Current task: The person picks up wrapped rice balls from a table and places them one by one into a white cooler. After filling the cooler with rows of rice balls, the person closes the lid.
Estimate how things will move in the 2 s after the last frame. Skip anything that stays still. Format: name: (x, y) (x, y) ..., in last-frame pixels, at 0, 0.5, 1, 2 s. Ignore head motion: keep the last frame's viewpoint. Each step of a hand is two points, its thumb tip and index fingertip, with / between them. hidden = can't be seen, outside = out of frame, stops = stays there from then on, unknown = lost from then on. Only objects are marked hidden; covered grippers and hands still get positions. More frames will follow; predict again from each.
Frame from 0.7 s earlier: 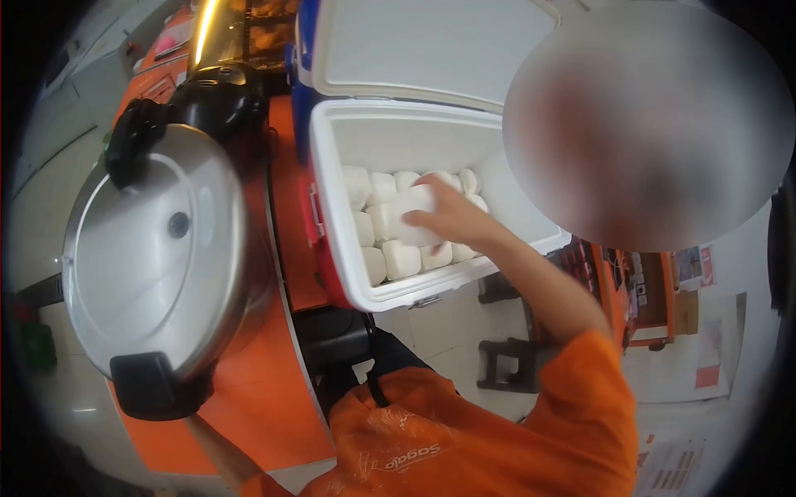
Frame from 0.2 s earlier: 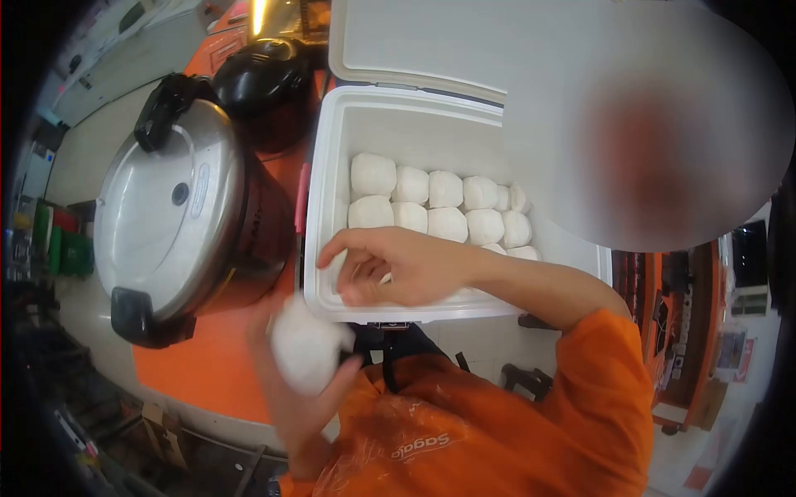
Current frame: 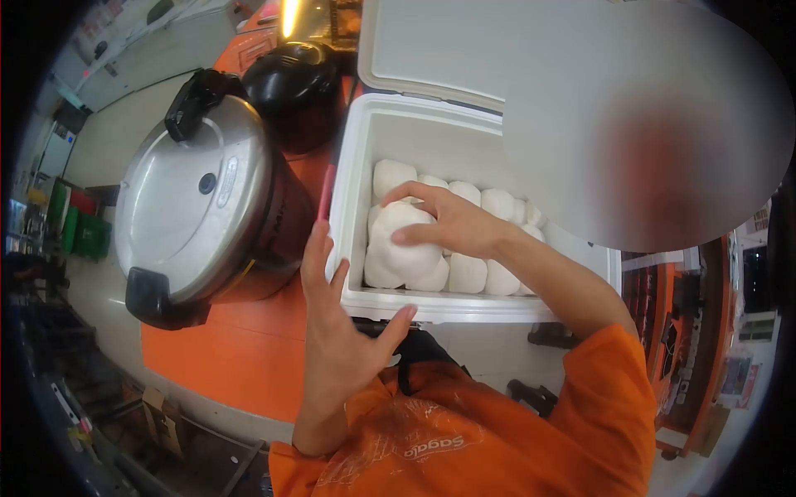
white wrapped rice ball: hidden (128, 259) (155, 258) (469, 264)
left hand: (405, 304)/(331, 233) (167, 302)/(163, 300) (169, 253)/(161, 249) (183, 280)/(180, 275)
right hand: (396, 241)/(387, 204) (417, 251)/(423, 248) (292, 352)/(302, 345) (486, 271)/(503, 235)

